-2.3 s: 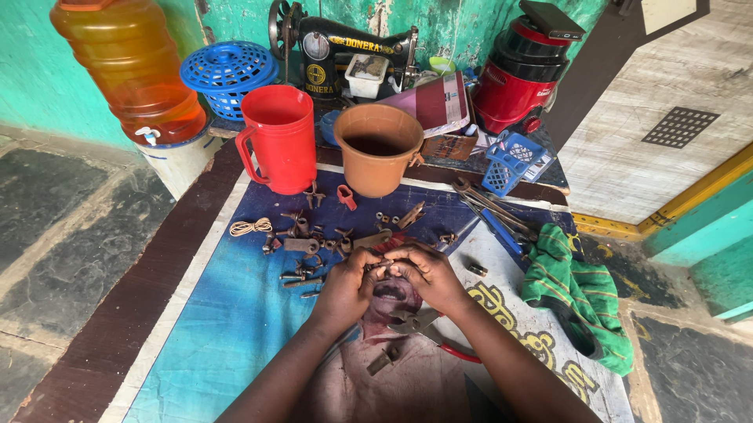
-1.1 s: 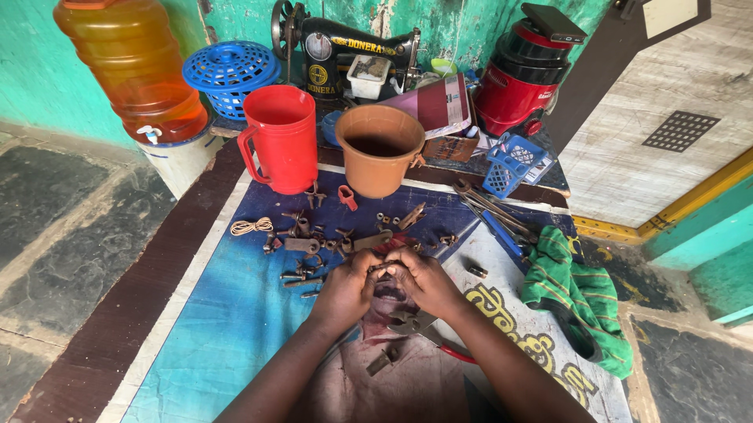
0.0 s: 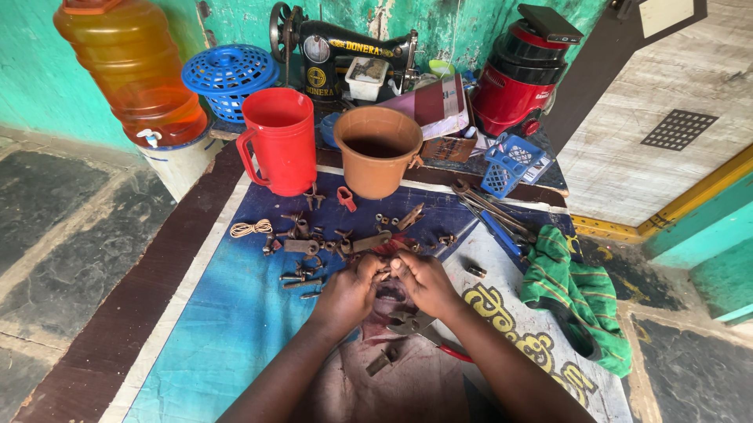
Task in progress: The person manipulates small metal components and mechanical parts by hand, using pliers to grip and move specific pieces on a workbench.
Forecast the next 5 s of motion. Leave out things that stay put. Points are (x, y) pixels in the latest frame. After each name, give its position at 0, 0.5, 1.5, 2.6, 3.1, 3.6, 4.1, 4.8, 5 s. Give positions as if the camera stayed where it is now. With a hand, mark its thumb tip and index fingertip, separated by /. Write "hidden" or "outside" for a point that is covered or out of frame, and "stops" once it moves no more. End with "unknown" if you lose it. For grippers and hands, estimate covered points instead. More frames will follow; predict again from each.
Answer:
right hand: (392, 261)/(394, 266) (391, 263)/(392, 270) (395, 260)/(394, 265) (396, 263)/(394, 261) (401, 260)/(396, 256) (400, 272)/(394, 260) stops

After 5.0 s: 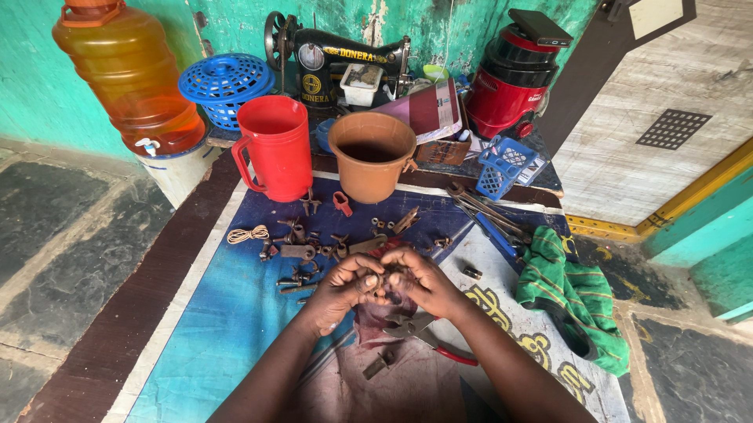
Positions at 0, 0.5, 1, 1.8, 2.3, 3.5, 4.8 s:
small rusty metal fitting: (380, 286) (379, 286) (379, 286) (379, 286) (381, 287) (370, 273) hidden
left hand: (374, 277)/(382, 271) (373, 278)/(381, 271) (372, 276)/(380, 271) (370, 276)/(379, 270) (374, 278)/(381, 273) (360, 262)/(372, 262) (377, 280)/(373, 268)

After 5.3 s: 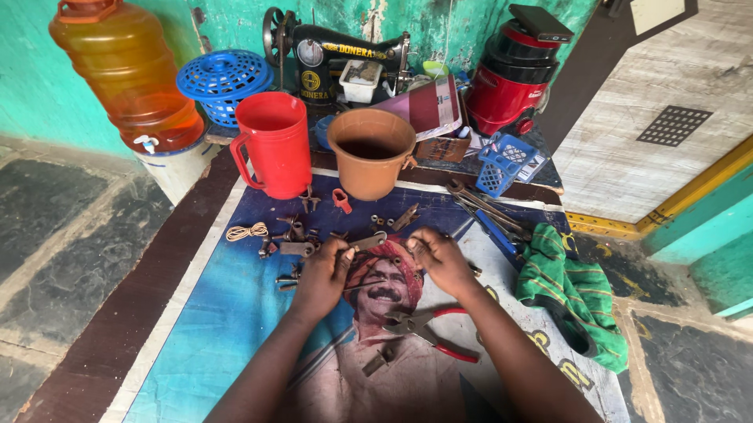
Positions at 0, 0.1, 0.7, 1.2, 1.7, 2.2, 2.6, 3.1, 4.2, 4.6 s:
small metal bolt: (415, 244) (415, 245) (395, 259) (394, 261) (394, 264) (395, 258) (390, 266) (379, 264) stops
small rusty metal fitting: (349, 250) (341, 248) (291, 226) stops
rusty metal linkage piece: (338, 247) (338, 247) (338, 247) (338, 247) (337, 249) (347, 252) (374, 275) (367, 262) (374, 279) (379, 283)
left hand: (351, 251)/(345, 249) (343, 248)/(338, 245) (303, 241)/(299, 236) (296, 250)/(304, 232) (336, 265)/(329, 242) (351, 263)/(348, 239) (371, 287)/(380, 269) (376, 278)/(367, 235) (373, 268)/(370, 269) (380, 270)/(384, 267)
right hand: (410, 243)/(409, 247) (411, 245)/(413, 247) (397, 263)/(397, 257) (397, 265)/(395, 258) (394, 267)/(395, 260) (396, 259)/(397, 246) (405, 268)/(377, 252) (387, 271)/(383, 261) (382, 271)/(385, 263) (382, 269)/(384, 267)

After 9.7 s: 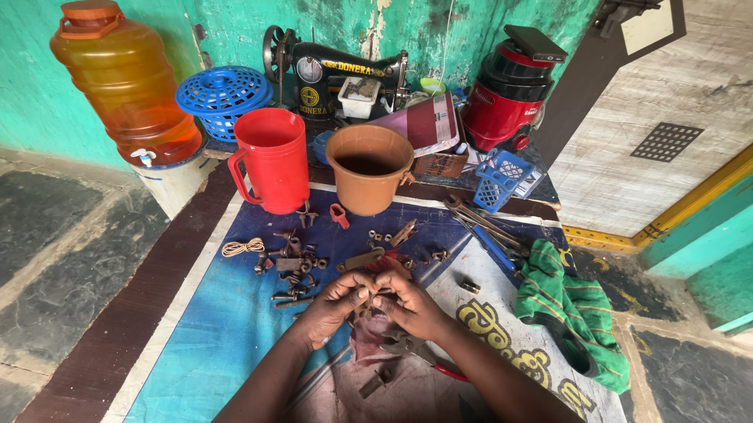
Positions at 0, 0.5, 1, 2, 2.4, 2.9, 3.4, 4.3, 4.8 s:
small metal bolt: (379, 294) (378, 294) (378, 294) (377, 295) (376, 295) (379, 295) (380, 289) (378, 280) (369, 273)
rusty metal linkage piece: (365, 310) (364, 311) (364, 310) (363, 311) (362, 311) (367, 312) (365, 305) (363, 287) (356, 277)
left hand: (367, 289)/(375, 293) (368, 290)/(376, 295) (369, 291)/(376, 295) (370, 291)/(373, 277) (370, 291)/(371, 279) (372, 301)/(366, 294) (368, 284)/(365, 282) (376, 289)/(375, 279) (365, 283)/(363, 272)
right hand: (376, 300)/(373, 289) (375, 300)/(372, 292) (376, 299)/(374, 292) (377, 301)/(375, 294) (374, 301)/(373, 295) (381, 293)/(373, 295) (375, 297)/(375, 286) (411, 259)/(406, 254) (429, 261)/(424, 255)

